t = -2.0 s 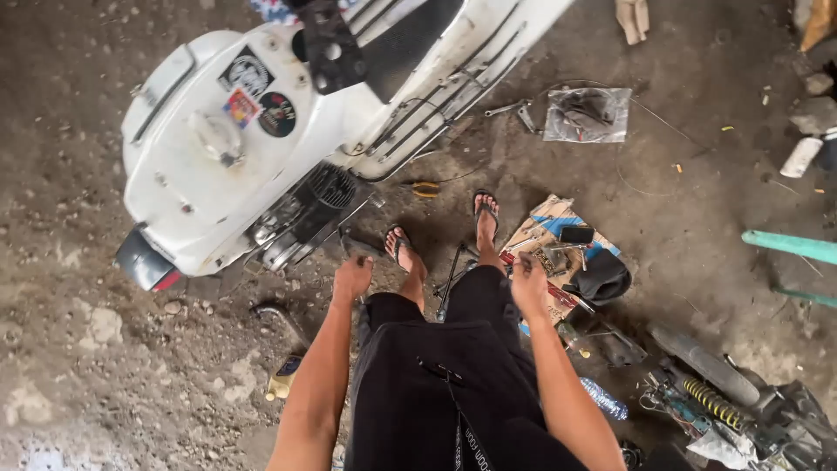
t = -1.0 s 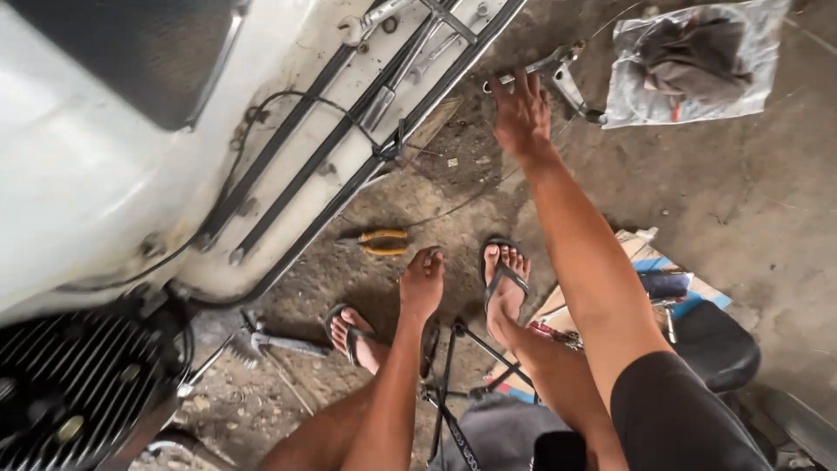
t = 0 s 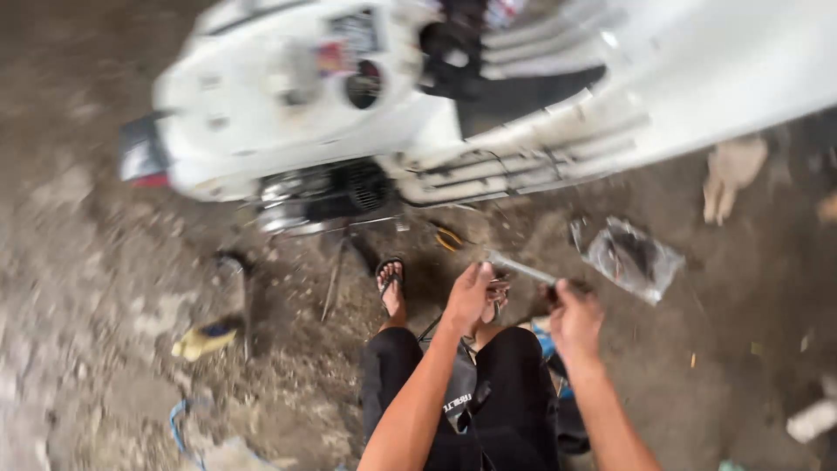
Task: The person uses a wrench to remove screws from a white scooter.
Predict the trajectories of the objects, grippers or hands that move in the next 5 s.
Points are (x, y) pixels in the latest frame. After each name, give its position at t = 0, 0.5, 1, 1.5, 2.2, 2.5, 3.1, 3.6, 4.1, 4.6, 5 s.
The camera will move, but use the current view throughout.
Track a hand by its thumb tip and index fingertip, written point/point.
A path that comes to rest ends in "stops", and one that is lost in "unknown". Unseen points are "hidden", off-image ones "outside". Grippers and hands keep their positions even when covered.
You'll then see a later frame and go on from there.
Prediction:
silver open-end wrench: (521, 268) (296, 271) (236, 145) (191, 137) (215, 135) (228, 142) (227, 134) (198, 146) (478, 301) (507, 340) (512, 348)
left hand: (497, 267)/(504, 268) (296, 260)/(317, 260) (179, 177)/(194, 166) (196, 145)/(206, 132) (222, 145)/(218, 129) (224, 145)/(222, 134) (217, 136)/(213, 132) (212, 161)/(196, 129) (459, 308)/(459, 294) (492, 311)/(491, 309) (495, 312)/(497, 309)
right hand: (554, 271)/(572, 281) (329, 292)/(323, 276) (255, 163)/(265, 164) (202, 161)/(211, 166) (217, 194)/(228, 194) (235, 220)/(244, 215) (222, 211)/(233, 203) (176, 186)/(189, 184) (454, 300)/(482, 292) (491, 335)/(482, 335) (496, 345)/(493, 346)

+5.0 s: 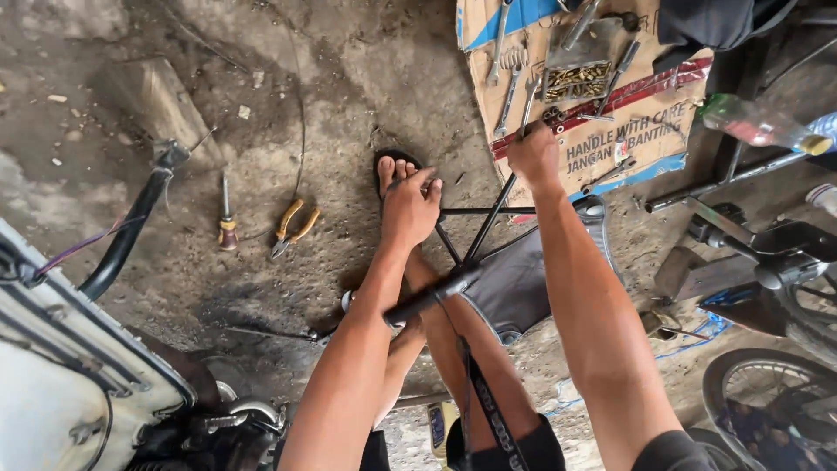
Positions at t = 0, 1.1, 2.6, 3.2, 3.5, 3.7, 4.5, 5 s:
T-handle socket wrench: (615, 82) (615, 82) (615, 82) (618, 93) (695, 107) (709, 176) outside outside
left hand: (437, 181)/(433, 165) (455, 169)/(446, 155) (438, 208)/(431, 202) (426, 155)/(419, 155) (408, 192)/(403, 187) (407, 286)/(399, 270) outside outside
right hand: (514, 142)/(515, 142) (518, 151)/(527, 132) (588, 153)/(601, 149) (598, 131)/(608, 119) (694, 129)/(694, 132) (697, 185)/(698, 169) outside outside

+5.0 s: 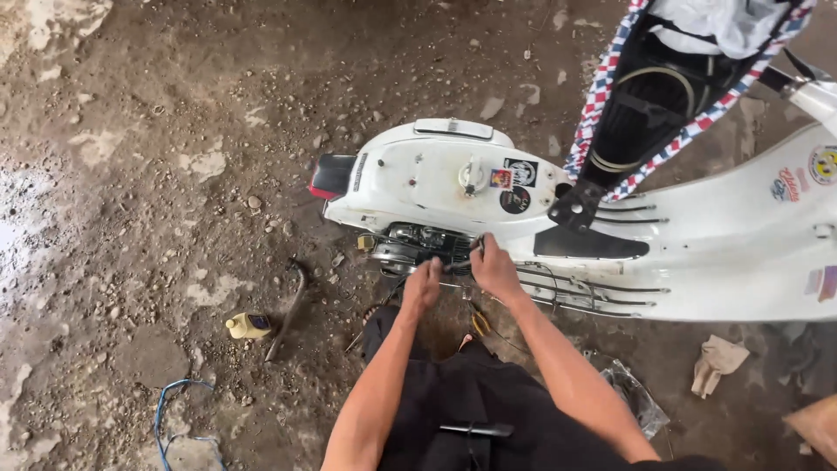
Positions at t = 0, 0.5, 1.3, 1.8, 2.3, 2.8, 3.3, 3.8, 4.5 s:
T-handle socket wrench: (463, 260) (419, 173) (424, 149) (419, 159) (415, 169) (411, 178) (426, 183) (422, 170) (418, 180)
left hand: (436, 259)/(441, 267) (368, 145)/(382, 161) (416, 124)/(425, 137) (414, 136)/(428, 142) (401, 147)/(416, 147) (405, 190)/(408, 174) (413, 189)/(412, 185) (412, 181)/(418, 172) (416, 190)/(419, 185)
right hand: (473, 250)/(477, 244) (425, 160)/(433, 161) (400, 157)/(406, 162) (408, 176)/(414, 175) (419, 174)/(422, 169) (407, 173)/(410, 160) (400, 149)/(412, 173) (400, 159)/(418, 157) (407, 143)/(434, 172)

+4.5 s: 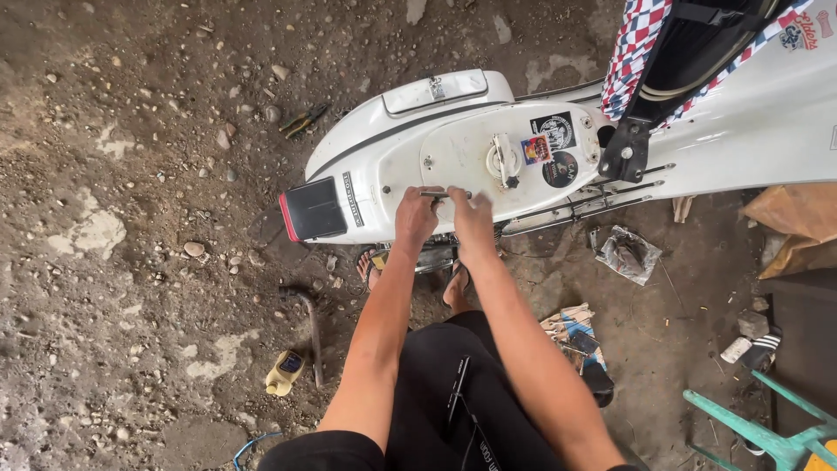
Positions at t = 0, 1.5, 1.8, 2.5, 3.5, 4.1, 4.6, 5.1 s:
right hand: (449, 187)/(478, 194) (418, 176)/(440, 190) (442, 199)/(442, 179) (447, 177)/(467, 204) (440, 203)/(463, 153) (441, 199)/(445, 182) (450, 203)/(449, 149) (446, 200)/(448, 182)

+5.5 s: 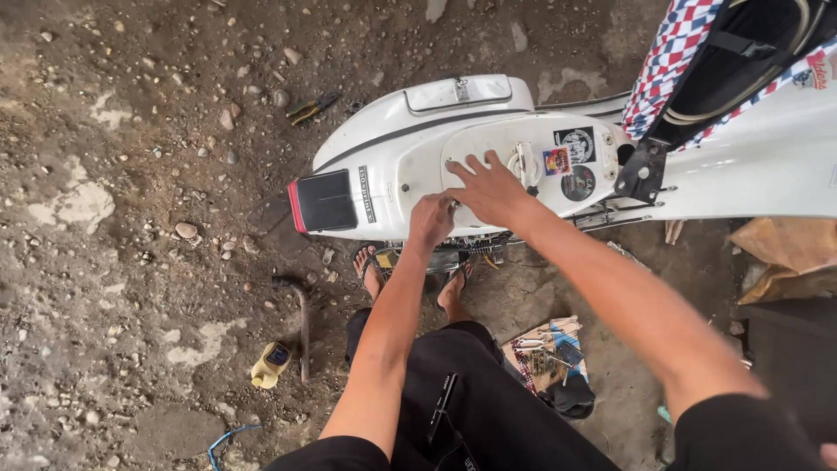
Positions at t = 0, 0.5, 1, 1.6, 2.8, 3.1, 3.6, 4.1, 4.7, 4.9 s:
T-handle socket wrench: (454, 200) (464, 191) (460, 199) (460, 188) (464, 198) (472, 190) (466, 201) (451, 197) (466, 198) (457, 199)
right hand: (470, 194)/(453, 193) (456, 193)/(470, 188) (477, 211)/(449, 170) (477, 199)/(465, 177) (465, 202)/(472, 160) (454, 199)/(474, 199) (484, 204)/(464, 178) (463, 198)/(451, 187) (470, 208)/(474, 187) (472, 200)/(458, 195)

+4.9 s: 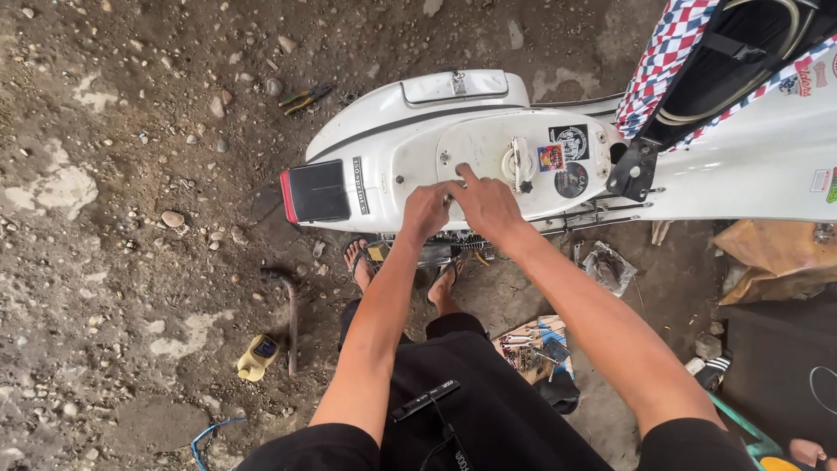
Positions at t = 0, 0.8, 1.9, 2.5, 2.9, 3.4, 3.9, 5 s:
T-handle socket wrench: (451, 194) (453, 190) (449, 193) (461, 162) (459, 150) (456, 155) (437, 139) (470, 143)
left hand: (450, 198)/(458, 193) (450, 200)/(458, 188) (449, 203)/(451, 197) (444, 191)/(440, 168) (446, 169)/(446, 152) (438, 163)/(447, 155) (436, 168)/(436, 161) (432, 167)/(439, 154)
right hand: (467, 194)/(454, 189) (461, 197)/(459, 206) (469, 194)/(448, 199) (476, 149)/(475, 142) (466, 141)/(470, 141) (468, 138)/(461, 146) (440, 144)/(444, 140) (479, 136)/(475, 125)

